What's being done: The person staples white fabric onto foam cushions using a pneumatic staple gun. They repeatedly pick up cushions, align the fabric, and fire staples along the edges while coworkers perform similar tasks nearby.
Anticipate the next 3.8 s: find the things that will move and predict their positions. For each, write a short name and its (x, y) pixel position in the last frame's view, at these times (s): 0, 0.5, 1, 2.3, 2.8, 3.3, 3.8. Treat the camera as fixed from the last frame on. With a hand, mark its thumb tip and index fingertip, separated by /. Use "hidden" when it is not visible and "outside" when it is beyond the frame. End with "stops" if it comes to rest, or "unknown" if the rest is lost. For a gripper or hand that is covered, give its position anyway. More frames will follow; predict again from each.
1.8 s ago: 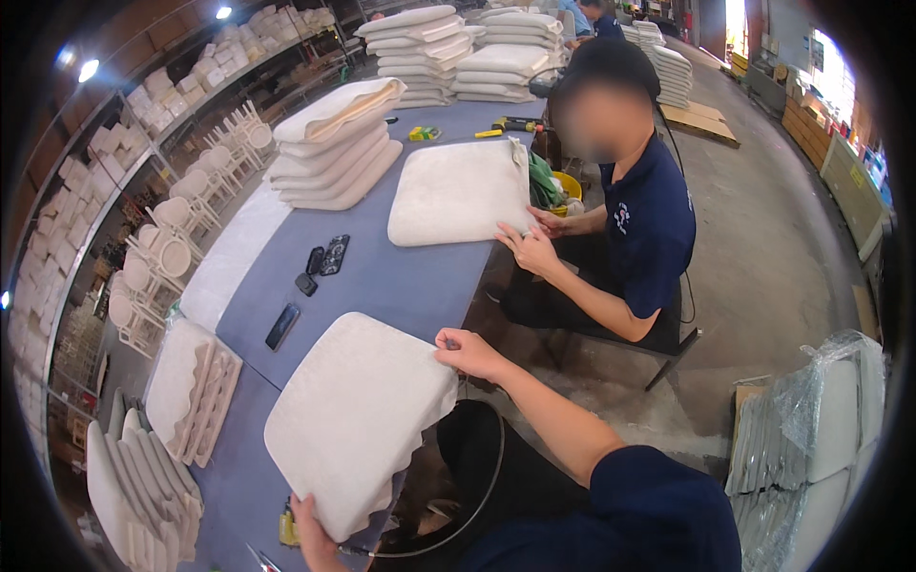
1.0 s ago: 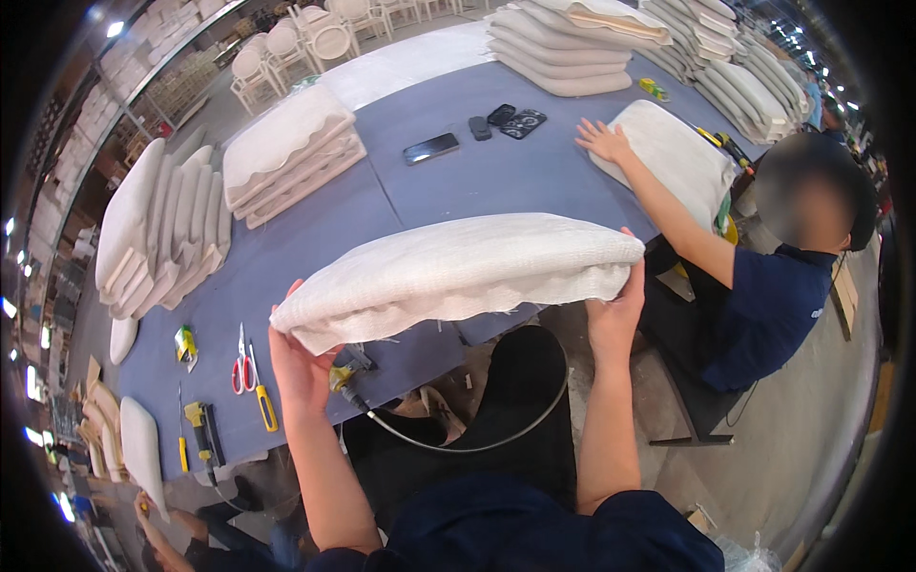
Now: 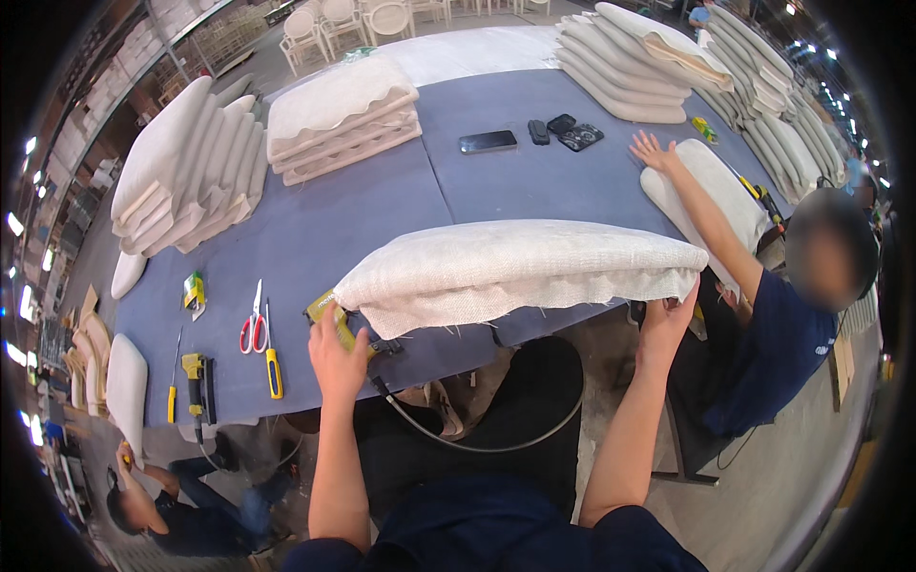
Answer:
white fabric-covered seat cushion: (518, 272) (520, 199) (487, 161) (421, 197) (510, 249) (517, 277) (515, 295)
yellow pneumatic staple gun: (343, 326) (361, 329) (564, 301) (602, 269) stops
left hand: (362, 329)/(324, 298) (349, 338)/(313, 301) (518, 342)/(513, 280) (249, 265)/(244, 243) (374, 378)/(334, 309) (427, 330)/(417, 277) (459, 248)/(460, 234)
right hand: (648, 280)/(684, 261) (636, 199)/(657, 166) (343, 185)/(403, 67) (449, 201)/(567, 118) (549, 208)/(605, 190) (405, 399)/(527, 297) (428, 399)/(451, 329)

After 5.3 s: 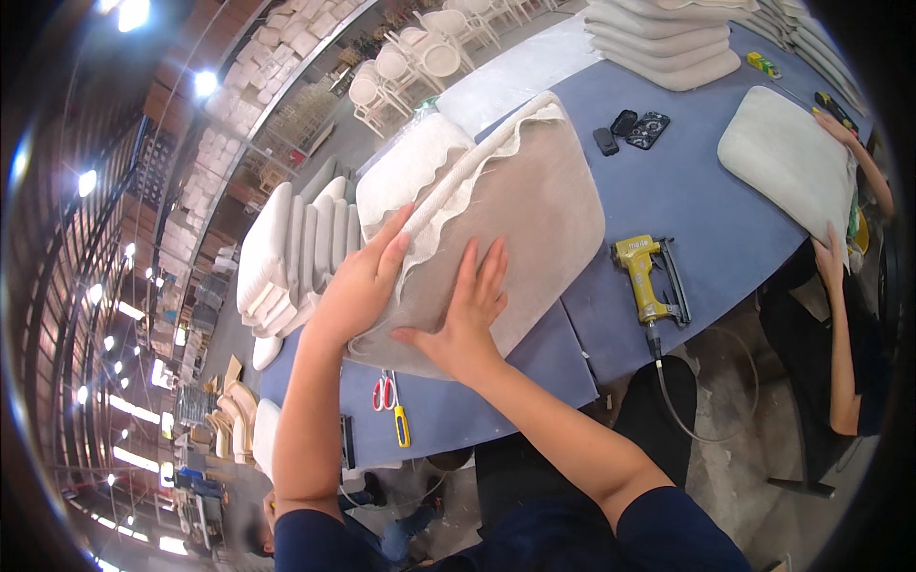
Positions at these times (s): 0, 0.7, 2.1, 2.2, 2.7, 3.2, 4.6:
white fabric-covered seat cushion: (487, 243) (476, 262) (482, 251) (483, 251) (486, 257) (484, 258) (494, 269)
yellow pneumatic staple gun: (648, 280) (645, 273) (457, 330) (459, 331) (467, 330) (466, 331) (500, 353)
left hand: (405, 237)/(405, 213) (401, 246)/(421, 246) (411, 243)/(416, 246) (416, 244)/(420, 246) (418, 246)/(424, 249) (416, 246)/(419, 246) (424, 269)/(448, 253)
right hand: (395, 332)/(471, 241) (635, 302)/(646, 240) (470, 336)/(472, 307) (472, 336)/(475, 313) (484, 345)/(480, 311) (480, 343)/(478, 306) (503, 363)/(501, 333)

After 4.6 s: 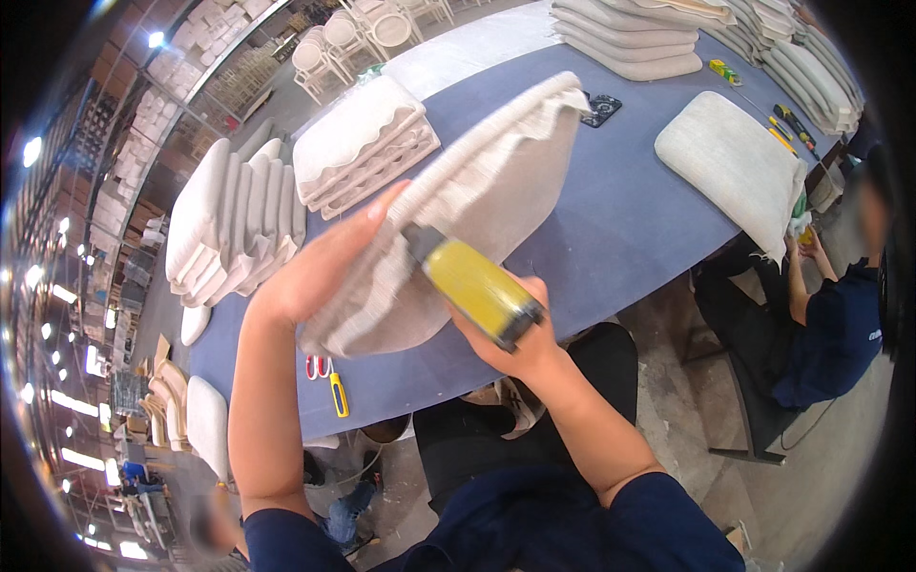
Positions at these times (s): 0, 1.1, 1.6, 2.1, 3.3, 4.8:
white fabric-covered seat cushion: (451, 214) (515, 281) (442, 215) (441, 210) (480, 253) (488, 229)
yellow pneumatic staple gun: (477, 286) (582, 368) (463, 288) (438, 297) (567, 309) (562, 280)
left hand: (381, 208)/(400, 199) (446, 267)/(486, 202) (382, 184)/(381, 217) (365, 199)/(361, 233) (481, 166)/(488, 153) (529, 139)/(495, 173)
right hand: (456, 315)/(456, 282) (534, 377)/(543, 355) (444, 315)/(445, 279) (418, 330)/(422, 273) (524, 317)/(533, 289) (529, 285)/(540, 256)

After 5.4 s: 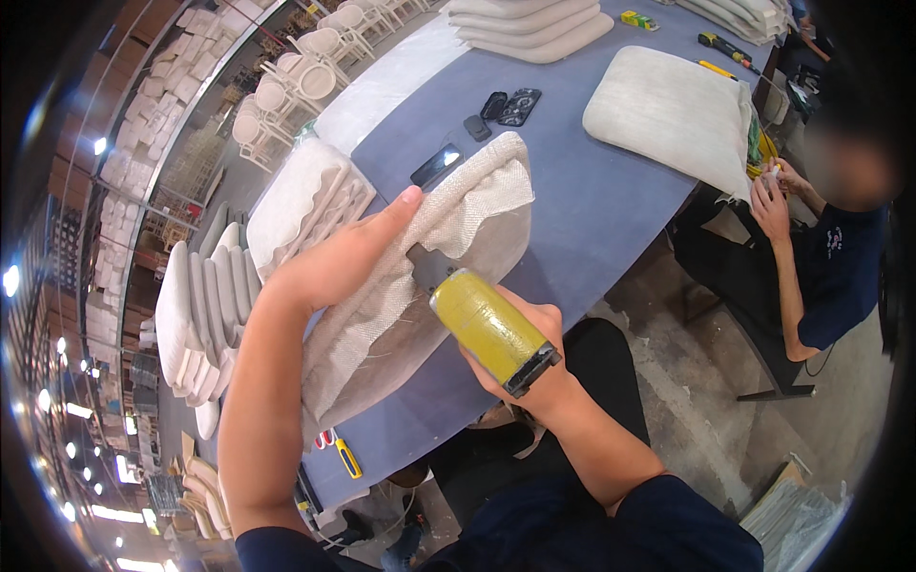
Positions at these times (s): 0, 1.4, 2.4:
left hand: (411, 190)/(398, 214) (427, 201)/(412, 219) (404, 196)/(420, 203)

